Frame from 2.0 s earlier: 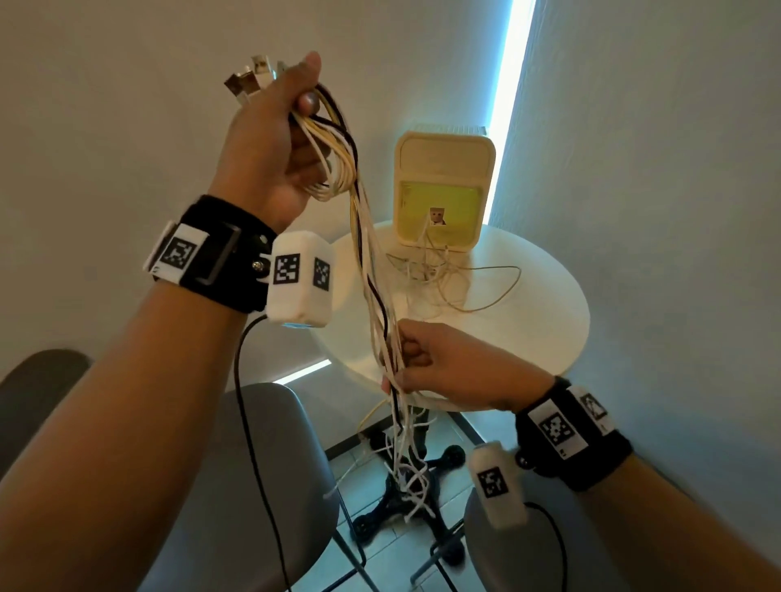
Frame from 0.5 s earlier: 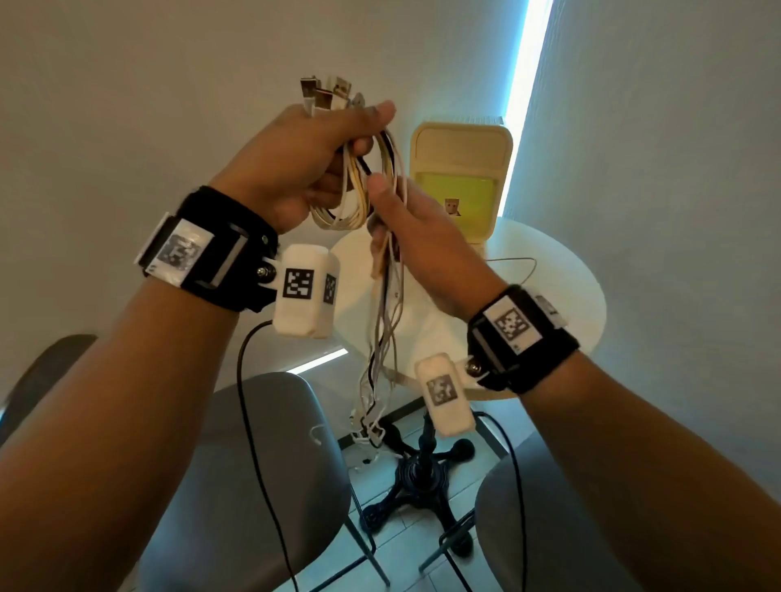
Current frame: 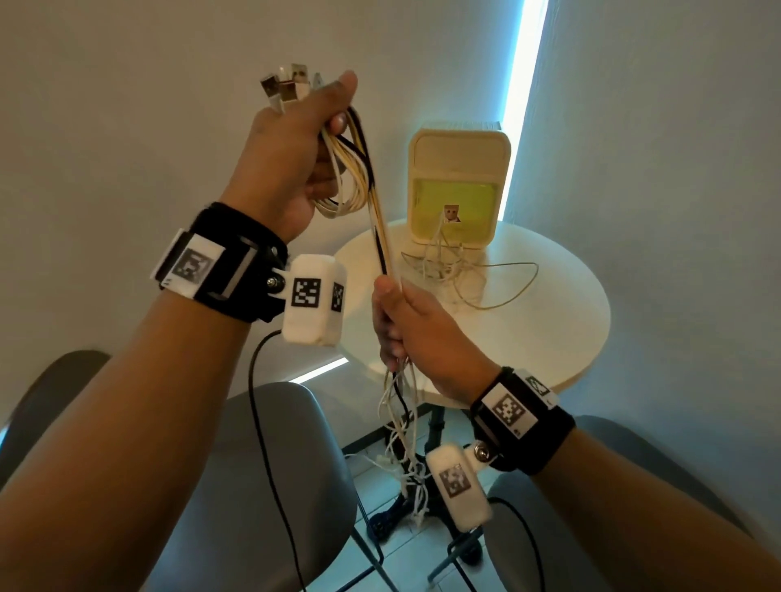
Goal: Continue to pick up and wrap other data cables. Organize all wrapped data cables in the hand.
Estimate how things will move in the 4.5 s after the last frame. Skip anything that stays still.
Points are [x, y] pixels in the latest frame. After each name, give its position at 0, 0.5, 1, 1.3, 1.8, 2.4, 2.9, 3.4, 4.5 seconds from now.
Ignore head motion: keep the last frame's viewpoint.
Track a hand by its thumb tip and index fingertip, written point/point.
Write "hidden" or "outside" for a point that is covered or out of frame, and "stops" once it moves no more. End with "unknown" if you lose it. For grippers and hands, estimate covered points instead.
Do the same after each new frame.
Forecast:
bundle of white and black data cables: [375, 220] [372, 220] [390, 236] [378, 250] [387, 261] [384, 244] [363, 234] [357, 227] [345, 256]
left hand: [353, 87]/[335, 136] [341, 84]/[328, 134] [338, 162]/[334, 200] [317, 171]/[290, 179] [403, 231]/[375, 257] [389, 185]/[381, 221] [352, 94]/[341, 131] [336, 50]/[327, 89] [315, 72]/[306, 115]
right hand: [380, 279]/[384, 318] [386, 307]/[395, 355] [416, 279]/[422, 316] [423, 279]/[424, 309] [395, 242]/[392, 282] [386, 246]/[376, 276] [374, 346]/[381, 378] [379, 344]/[372, 368] [379, 415]/[405, 456]

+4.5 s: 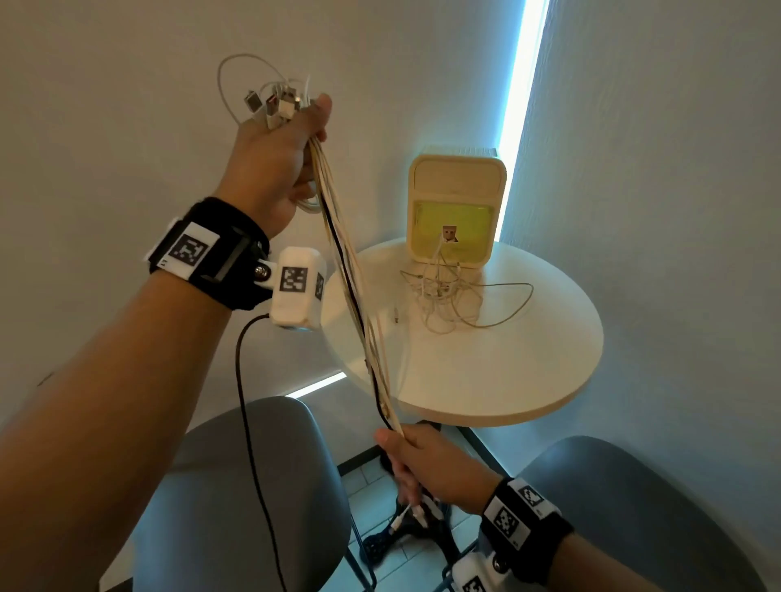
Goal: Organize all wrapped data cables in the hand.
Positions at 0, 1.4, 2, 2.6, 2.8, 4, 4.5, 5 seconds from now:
bundle of white and black data cables: [348, 275] [358, 295] [393, 314] [381, 302] [383, 312] [351, 364] [364, 371] [381, 365]
white data cable: [431, 293] [431, 293] [431, 293] [431, 293] [431, 293] [409, 308] [418, 268] [419, 320]
left hand: [324, 103]/[315, 142] [254, 52]/[207, 92] [432, 163]/[386, 196] [411, 120]/[365, 160] [412, 135]/[370, 174] [381, 299]/[360, 306] [376, 264]/[392, 287] [405, 218]/[417, 231]
right hand: [377, 431]/[402, 473] [399, 402]/[403, 417] [355, 279]/[385, 255] [367, 324]/[370, 358] [366, 366]/[358, 373] [380, 286]/[406, 299] [421, 247]/[422, 254] [443, 365]/[446, 366]

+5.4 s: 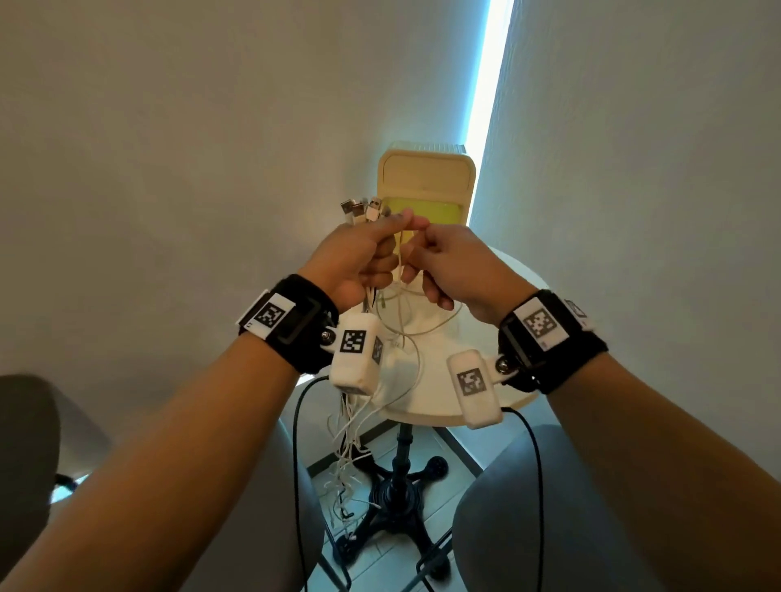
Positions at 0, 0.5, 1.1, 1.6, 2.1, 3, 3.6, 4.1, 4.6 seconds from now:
bundle of white and black data cables: [370, 311] [349, 357] [371, 316] [354, 329] [336, 318] [323, 299] [312, 313] [313, 351] [312, 360]
white data cable: [406, 323] [414, 302] [430, 314] [411, 336] [388, 353] [398, 380] hidden hidden hidden
white data cable: [419, 281] [419, 281] [419, 281] [419, 281] [419, 281] [419, 281] [419, 281] [419, 281] [368, 253]
left hand: [405, 216]/[422, 227] [382, 193]/[392, 207] [413, 210]/[420, 228] [401, 218]/[384, 242] [354, 165]/[329, 212] [327, 130]/[281, 175] [320, 155]/[265, 166] [323, 218]/[287, 250] [328, 248]/[329, 274]
right hand: [407, 247]/[407, 262] [448, 350]/[455, 348] [409, 229]/[413, 226] [379, 274]/[382, 265] [348, 306]/[371, 317] [291, 374]/[303, 398] [283, 379]/[308, 385] [425, 287]/[416, 289] [400, 227]/[395, 243]

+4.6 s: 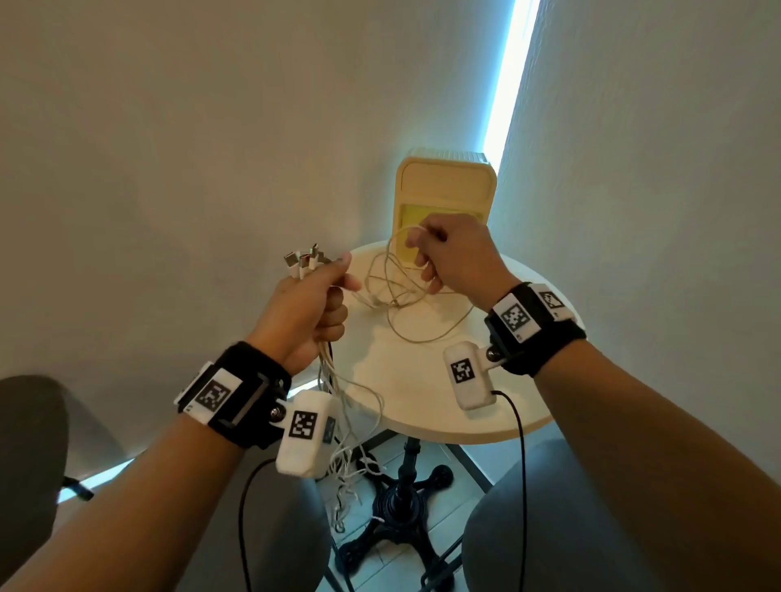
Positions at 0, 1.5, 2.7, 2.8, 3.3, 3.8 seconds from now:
bundle of white and black data cables: [330, 372] [345, 359] [359, 355] [358, 353] [346, 357] [346, 372]
white data cable: [398, 269] [405, 332] [398, 373] [395, 373] [392, 336] [388, 352]
left hand: [348, 257]/[349, 285] [392, 258]/[391, 282] [378, 226]/[377, 269] [401, 245]/[383, 275] [378, 253]/[388, 274] [374, 281]/[373, 289]
right hand: [421, 237]/[415, 253] [448, 253]/[441, 247] [378, 290]/[383, 311] [373, 292]/[372, 306] [368, 243]/[368, 204] [327, 230]/[311, 208]

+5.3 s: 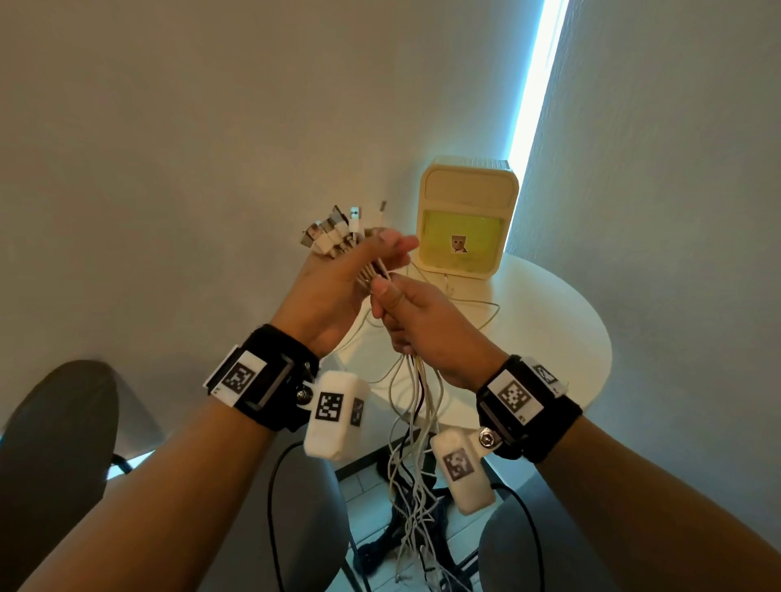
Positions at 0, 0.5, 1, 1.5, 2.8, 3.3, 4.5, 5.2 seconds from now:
bundle of white and black data cables: [412, 360] [377, 356] [357, 362] [327, 364] [320, 342] [303, 361] [316, 345] [368, 358]
white data cable: [381, 336] [412, 362] [391, 328] [373, 308] [425, 264] [400, 272] [368, 413] hidden
left hand: [391, 240]/[396, 244] [383, 231]/[365, 263] [387, 265]/[373, 278] [348, 253]/[320, 279] [334, 225]/[320, 245] [323, 256]/[310, 278] [345, 251]/[309, 260] [361, 219]/[328, 260]
right hand: [381, 279]/[381, 314] [372, 301]/[375, 329] [363, 195]/[347, 192] [402, 291]/[400, 297] [468, 238]/[455, 244] [433, 208]/[416, 222] [420, 386]/[399, 397] [343, 314]/[359, 351]

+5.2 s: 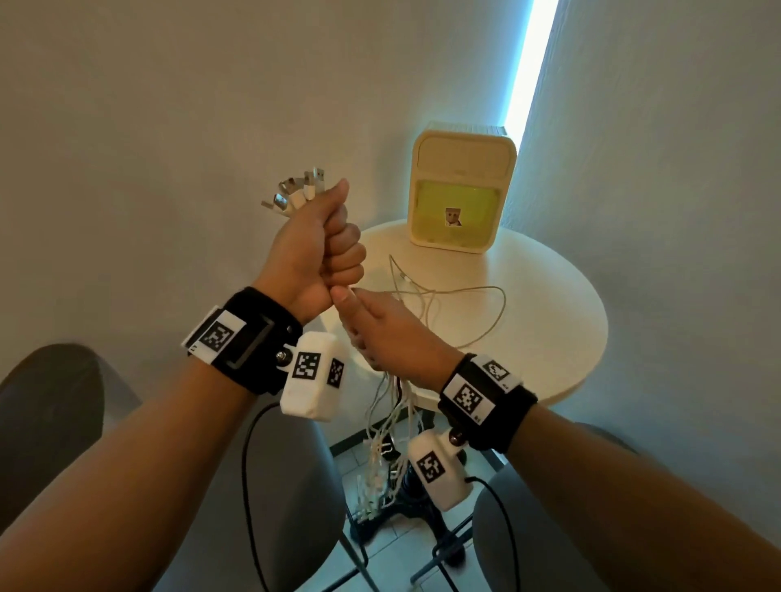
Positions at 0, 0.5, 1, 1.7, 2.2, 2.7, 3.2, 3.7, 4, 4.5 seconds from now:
bundle of white and black data cables: [360, 336] [345, 359] [344, 354] [372, 337] [362, 339] [344, 315] [324, 296] [345, 293] [321, 308] [311, 283]
beige data cable: [451, 303] [451, 303] [406, 293] hidden hidden hidden [338, 354] [350, 368] [430, 307] [397, 391]
left hand: [349, 188]/[315, 233] [360, 253]/[320, 276] [365, 250]/[328, 276] [424, 224]/[431, 231] [403, 220]/[401, 254] [352, 166]/[325, 207] [325, 155]/[287, 189] [358, 161]/[316, 198] [334, 184]/[297, 213] [308, 156]/[277, 185]
right hand: [332, 291]/[350, 329] [429, 252]/[429, 261] [419, 279]/[430, 280] [409, 256]/[410, 239] [389, 253]/[411, 251] [372, 297]/[373, 296] [393, 312]/[399, 330] [383, 316]/[382, 307] [503, 263]/[501, 269] [464, 429]/[470, 424]

